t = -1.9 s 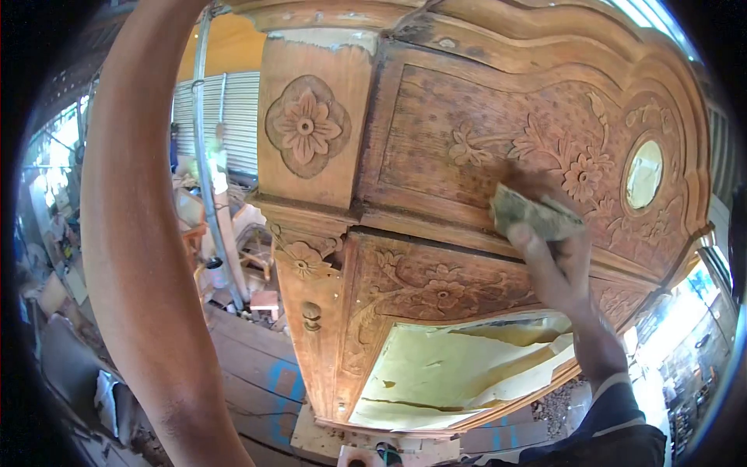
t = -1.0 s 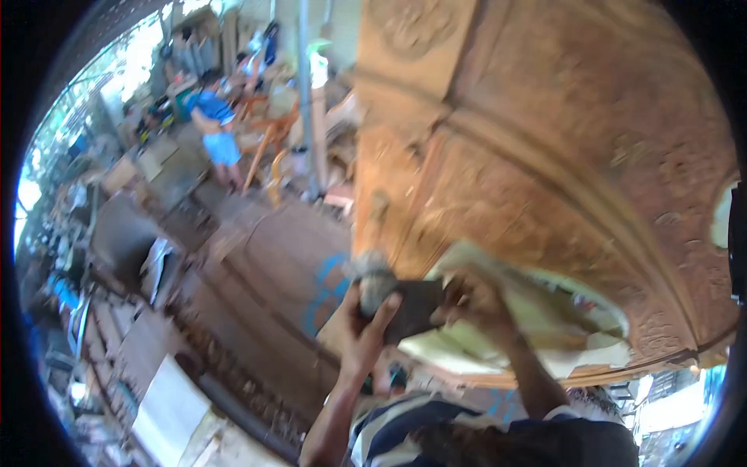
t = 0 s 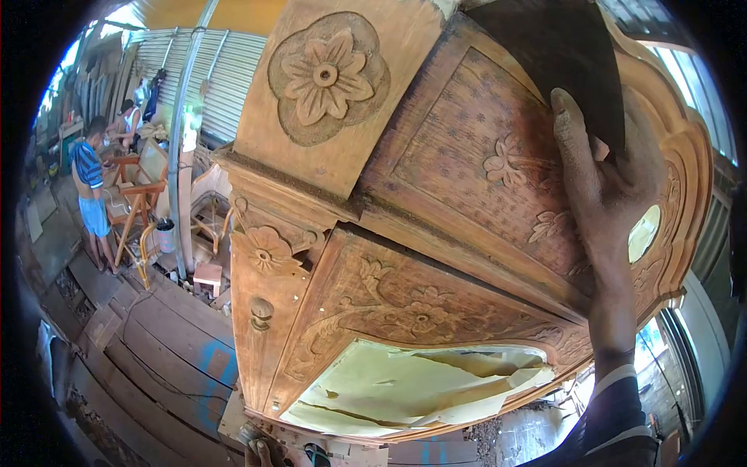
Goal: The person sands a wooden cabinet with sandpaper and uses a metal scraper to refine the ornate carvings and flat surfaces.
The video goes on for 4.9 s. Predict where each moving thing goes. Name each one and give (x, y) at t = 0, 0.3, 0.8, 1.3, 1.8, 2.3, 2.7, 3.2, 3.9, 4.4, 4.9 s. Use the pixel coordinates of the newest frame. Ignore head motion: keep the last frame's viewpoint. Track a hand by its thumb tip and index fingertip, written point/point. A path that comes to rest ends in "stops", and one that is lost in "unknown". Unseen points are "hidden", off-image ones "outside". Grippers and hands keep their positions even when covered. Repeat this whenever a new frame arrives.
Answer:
flat metal scraper: (566, 58) (552, 56) (556, 54) (555, 57) (554, 60) (561, 92) (460, 138) (454, 161) (482, 87) (514, 102) (500, 104)
folded worn sandpaper: (253, 437) (253, 434) (252, 428) (257, 423) (259, 428) (254, 438) (247, 451) outside outside outside outside
left hand: (260, 441)/(261, 438) (261, 439)/(257, 431) (261, 432)/(261, 425) (265, 431)/(267, 427) (267, 431)/(269, 428) (259, 439)/(264, 442) (247, 450)/(251, 449) outside outside outside outside
right hand: (563, 107)/(573, 87) (552, 105)/(561, 82) (545, 110)/(559, 80) (553, 111)/(564, 82) (552, 115)/(555, 79) (554, 151)/(556, 112) (489, 161)/(469, 156) (472, 192)/(438, 190) (488, 106)/(470, 92) (516, 111)/(502, 95) (516, 102)/(486, 75)

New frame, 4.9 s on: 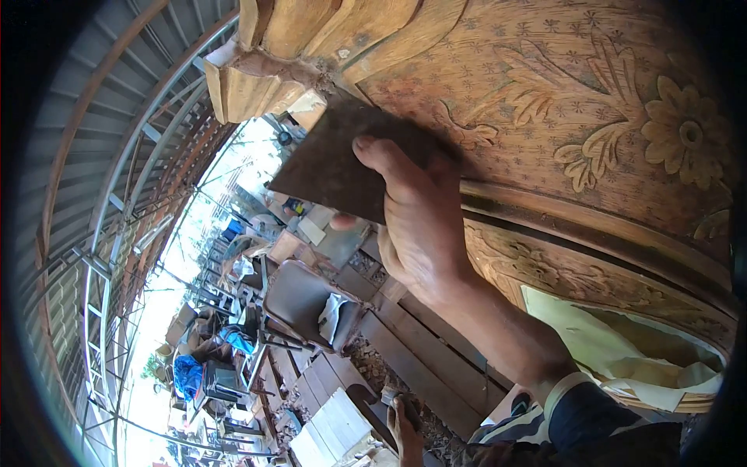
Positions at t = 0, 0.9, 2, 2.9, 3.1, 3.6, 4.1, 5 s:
folded worn sandpaper: (397, 400) (403, 401) (166, 210) hidden hidden hidden hidden hidden
left hand: (395, 400)/(404, 399) (401, 399)/(408, 397) (163, 198)/(153, 187) (224, 26)/(235, 19) (226, 29)/(237, 23) unknown
right hand: (357, 136)/(351, 124) (369, 145)/(368, 131) (362, 142)/(350, 140) (355, 134)/(353, 126) (352, 138)/(350, 130) (351, 135)/(351, 123) (350, 131)/(349, 126) (343, 130)/(337, 124)

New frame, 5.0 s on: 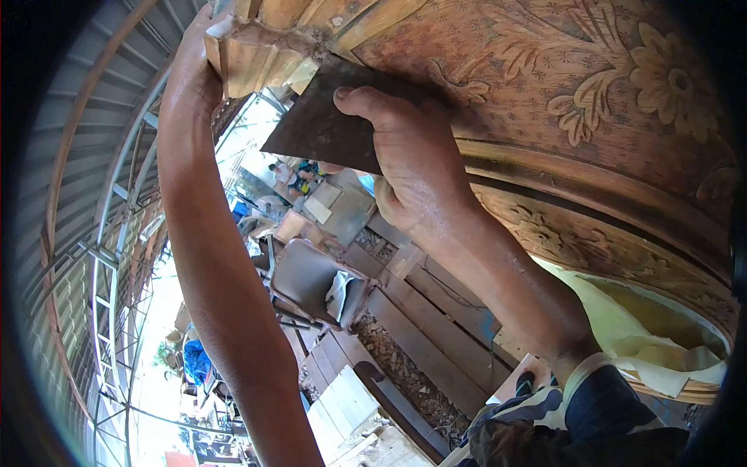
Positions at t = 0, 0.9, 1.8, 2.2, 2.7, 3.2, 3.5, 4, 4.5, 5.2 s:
flat metal scraper: (335, 117) (333, 115) (350, 136) (349, 130) (343, 123) (331, 112) (343, 119) (340, 117) (327, 113) (324, 103)
left hand: (219, 13)/(229, 6) (223, 10)/(231, 2) (216, 12)/(229, 5) (217, 12)/(230, 5) (215, 12)/(227, 4) (215, 11)/(227, 7) (227, 5)/outside outside outside outside
right hand: (339, 91)/(333, 87) (334, 88)/(332, 82) (353, 125)/(346, 116) (362, 105)/(358, 96) (360, 94)/(354, 87) (349, 84)/(346, 79) (351, 97)/(349, 90) (344, 92)/(345, 85) (337, 88)/(340, 79) (329, 83)/(331, 80)

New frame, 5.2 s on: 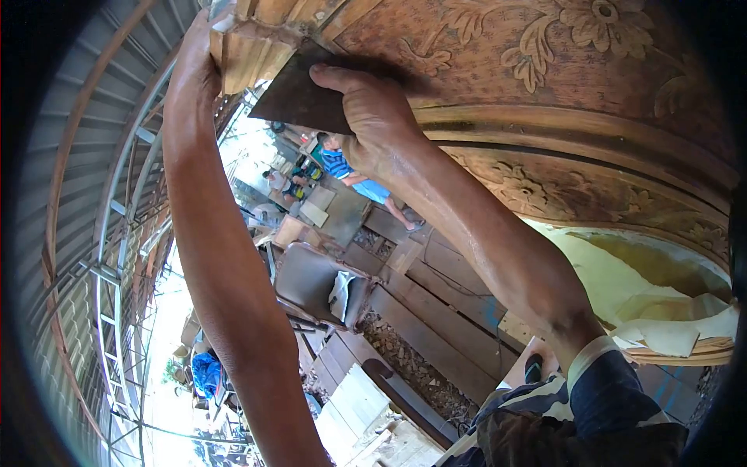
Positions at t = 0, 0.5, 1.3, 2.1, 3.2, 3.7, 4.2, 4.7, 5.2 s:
flat metal scraper: (309, 91) (310, 93) (295, 188) (325, 106) (324, 120) (457, 169) (557, 224) (512, 207) (322, 59)
folded worn sandpaper: hidden hidden hidden hidden hidden hidden hidden (434, 257) (442, 332)
left hand: (220, 8)/(230, 1) (218, 9)/(226, 6) (216, 12)/(226, 7) outside outside unknown
right hand: (313, 73)/(314, 71) (317, 74)/(319, 69) (309, 175)/(293, 170) (325, 84)/(328, 72) (321, 117)/(312, 107) unknown

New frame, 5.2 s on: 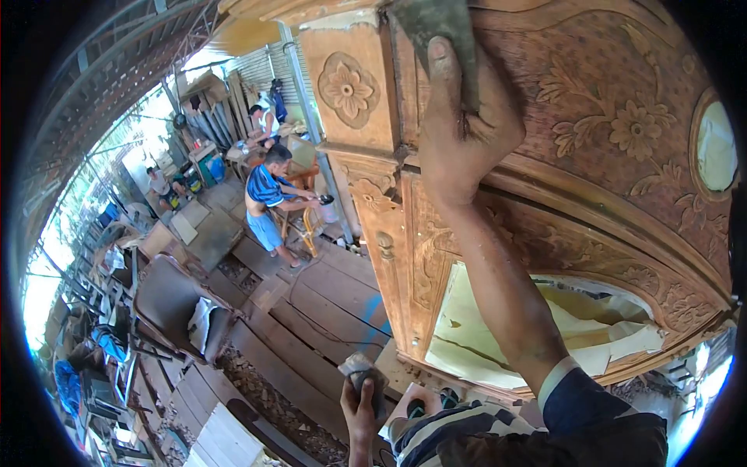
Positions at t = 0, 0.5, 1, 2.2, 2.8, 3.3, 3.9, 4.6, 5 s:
flat metal scraper: (438, 35) (431, 59) (376, 98) (365, 326) (404, 335) (459, 123) (438, 51) (408, 127) (439, 36)
folded worn sandpaper: (362, 376) (378, 377) (392, 366) (374, 371) (369, 346) (345, 405) (337, 408) (343, 402) (340, 408)
left hand: (369, 380)/(368, 372) (385, 382)/(384, 378) (397, 372)/(397, 369) (363, 358)/(372, 353) (381, 354)/(384, 346) (349, 401)/(354, 401) (341, 406)/(344, 405) stops
right hand: (438, 53)/(439, 38) (419, 66)/(419, 63) (400, 103)/(393, 96) (369, 329)/(366, 314) (411, 343)/(407, 329) (465, 139)/(471, 116) (441, 71)/(447, 70) (400, 152)/(405, 148) (425, 74)/(438, 73)

